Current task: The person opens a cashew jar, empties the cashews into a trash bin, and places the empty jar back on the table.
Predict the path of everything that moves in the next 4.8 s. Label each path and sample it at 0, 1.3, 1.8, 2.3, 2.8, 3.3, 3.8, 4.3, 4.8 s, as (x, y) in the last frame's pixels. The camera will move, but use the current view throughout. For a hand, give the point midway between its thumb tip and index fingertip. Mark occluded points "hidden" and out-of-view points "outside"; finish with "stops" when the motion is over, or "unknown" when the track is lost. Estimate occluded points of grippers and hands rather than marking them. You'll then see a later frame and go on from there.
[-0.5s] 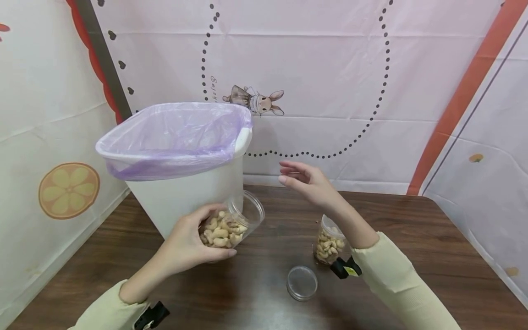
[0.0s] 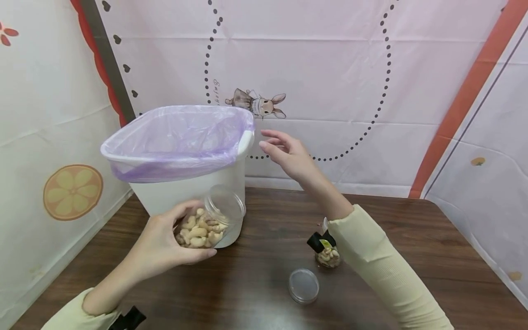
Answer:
open clear plastic cashew jar: (210, 220) (153, 182) (130, 154) (124, 127) (125, 115) (131, 108) (137, 102) (144, 101) (146, 102)
left hand: (206, 230) (149, 200) (130, 165) (123, 139) (122, 127) (128, 115) (131, 105) (140, 104) (139, 106)
right hand: (257, 138) (235, 126) (241, 128) (243, 132) (253, 131) (256, 147) (251, 108) (235, 128) (241, 133)

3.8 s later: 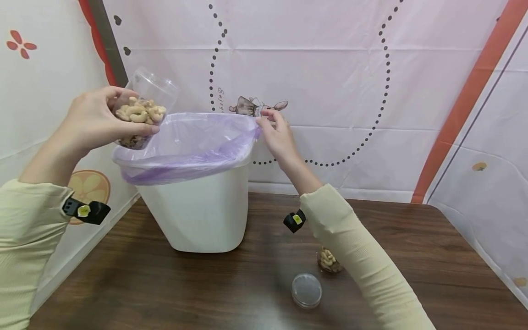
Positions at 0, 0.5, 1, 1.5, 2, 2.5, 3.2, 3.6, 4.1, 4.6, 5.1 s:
open clear plastic cashew jar: (146, 109) (153, 108) (155, 109) (164, 116) (170, 119) (171, 124) (176, 131) stops
left hand: (141, 112) (149, 111) (148, 113) (157, 119) (159, 122) (158, 123) (159, 128) (158, 129) (154, 127) (152, 121) (156, 122)
right hand: (255, 114) (239, 134) (245, 138) (248, 144) (252, 126) (242, 133) stops

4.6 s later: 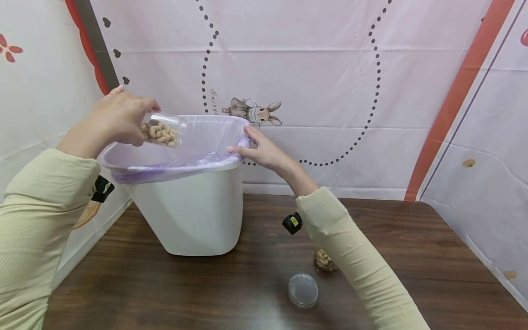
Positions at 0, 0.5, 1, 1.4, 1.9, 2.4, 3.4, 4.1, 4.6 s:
open clear plastic cashew jar: (163, 129) (166, 132) (169, 134) (172, 132) (172, 128) (174, 135) (173, 120) (185, 110) (200, 101)
left hand: (143, 123) (147, 124) (150, 123) (152, 119) (152, 116) (160, 118) (157, 115) (175, 110) (193, 105)

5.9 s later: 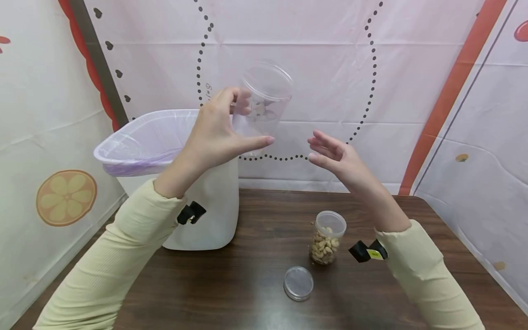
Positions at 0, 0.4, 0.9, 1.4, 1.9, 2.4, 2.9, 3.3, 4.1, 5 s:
open clear plastic cashew jar: (262, 104) (271, 124) (273, 157) (277, 179) (284, 200) (290, 214) (294, 222) (293, 228) stops
left hand: (257, 119) (273, 136) (283, 164) (289, 188) (290, 207) (291, 219) (291, 227) (291, 232) (290, 238) (290, 233)
right hand: (309, 143) (320, 151) (328, 164) (332, 179) (333, 195) (331, 208) (332, 216) (331, 221) stops

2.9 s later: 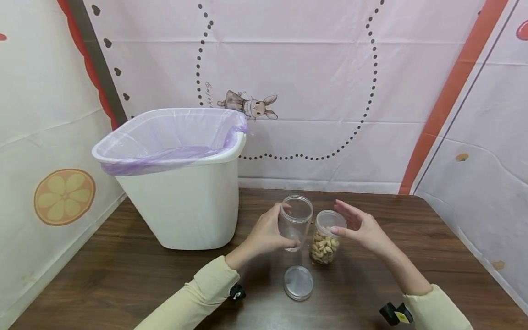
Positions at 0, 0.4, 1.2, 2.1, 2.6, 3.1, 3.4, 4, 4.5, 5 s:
open clear plastic cashew jar: (295, 223) (295, 228) (294, 234) (292, 231) (292, 240) stops
lidded clear jar of cashews: (327, 237) (327, 237) (327, 237) (330, 235) (336, 229) (344, 221) (346, 216) (345, 209) (343, 209) (338, 208)
left hand: (291, 226) (291, 232) (290, 238) (290, 232) (294, 219) (311, 216) (322, 216) (335, 218) (333, 218) (326, 217)
right hand: (332, 216) (332, 220) (329, 223) (332, 221) (340, 215) (351, 205) (358, 201) (362, 197) (361, 196) (358, 198)

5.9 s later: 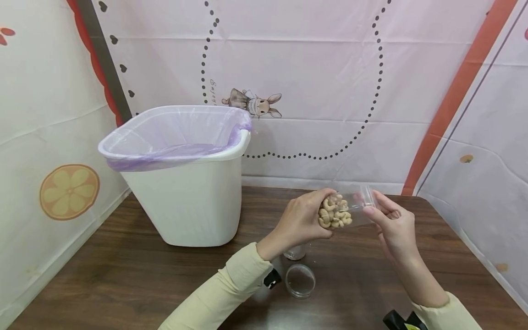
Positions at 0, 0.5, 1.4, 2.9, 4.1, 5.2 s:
left hand: (332, 214) (341, 222) (326, 209) (323, 209) stops

